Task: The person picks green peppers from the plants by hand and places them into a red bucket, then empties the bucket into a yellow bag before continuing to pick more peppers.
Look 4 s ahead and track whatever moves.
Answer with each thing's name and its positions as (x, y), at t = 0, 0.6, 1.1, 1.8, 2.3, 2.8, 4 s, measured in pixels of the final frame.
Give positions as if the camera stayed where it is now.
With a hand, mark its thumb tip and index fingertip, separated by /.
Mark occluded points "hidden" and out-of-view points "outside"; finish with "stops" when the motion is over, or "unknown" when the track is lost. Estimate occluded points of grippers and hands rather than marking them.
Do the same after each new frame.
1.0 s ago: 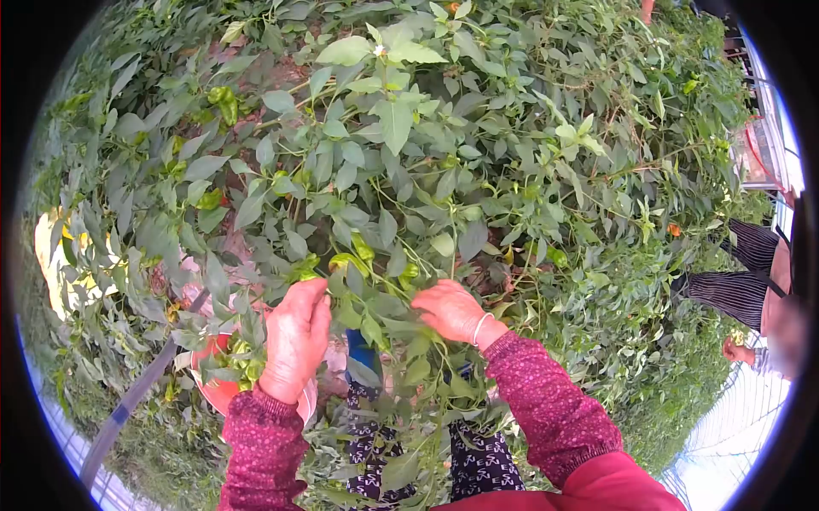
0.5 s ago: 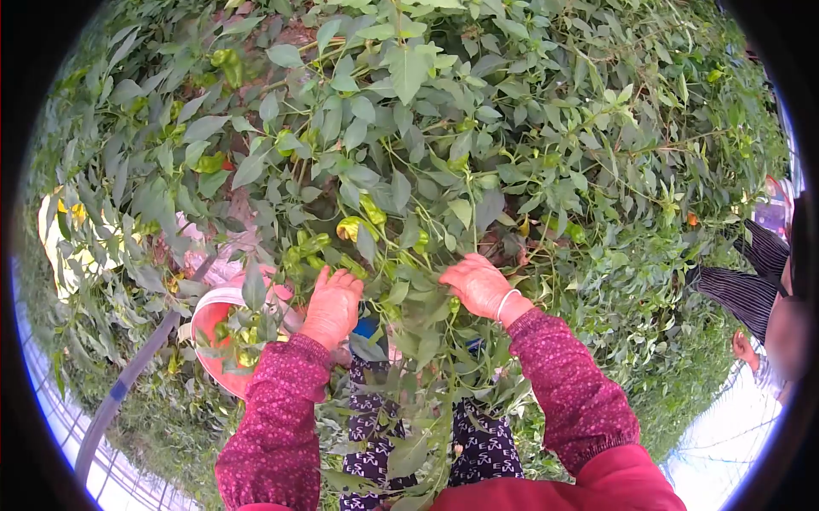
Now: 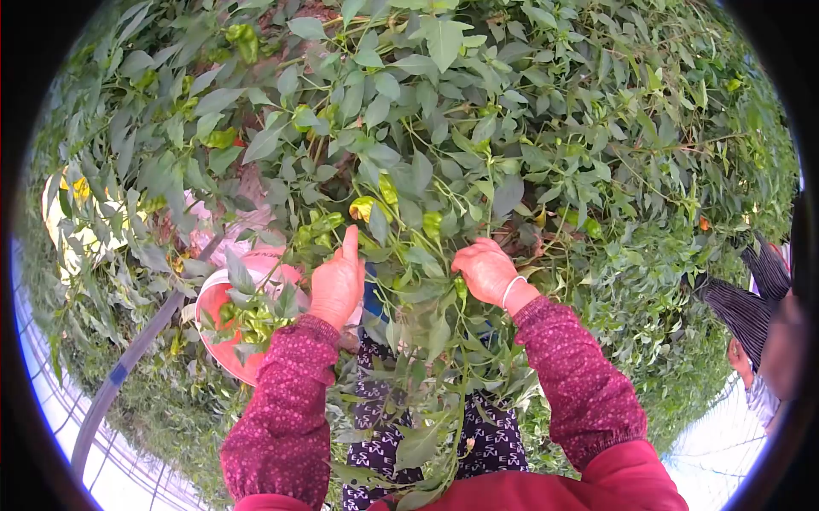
leafy pepper plant: (420, 212) (432, 200) (364, 186) (352, 161) (358, 162) (346, 168) (385, 181)
left hand: (355, 269)/(353, 227) (376, 243)/(382, 222) (410, 327)/(400, 318) (409, 351)/(408, 338) (338, 239)/(341, 222) (319, 224)/(317, 203) (144, 266)/(136, 233)
right hand: (470, 273)/(460, 272) (469, 272)/(458, 267) (444, 197)/(435, 189) (389, 133)/(372, 109) (426, 155)/(404, 140) (425, 156)/(405, 138) (405, 313)/(384, 286)

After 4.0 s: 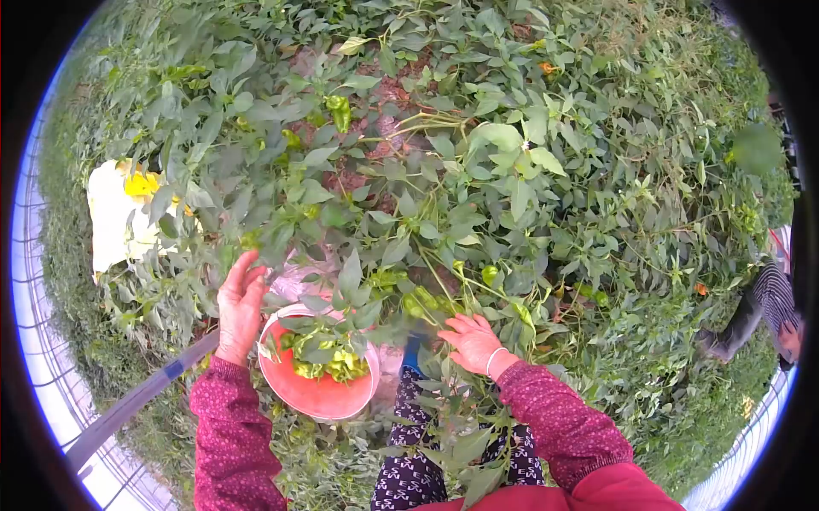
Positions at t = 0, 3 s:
leafy pepper plant: (480, 262) (527, 406)

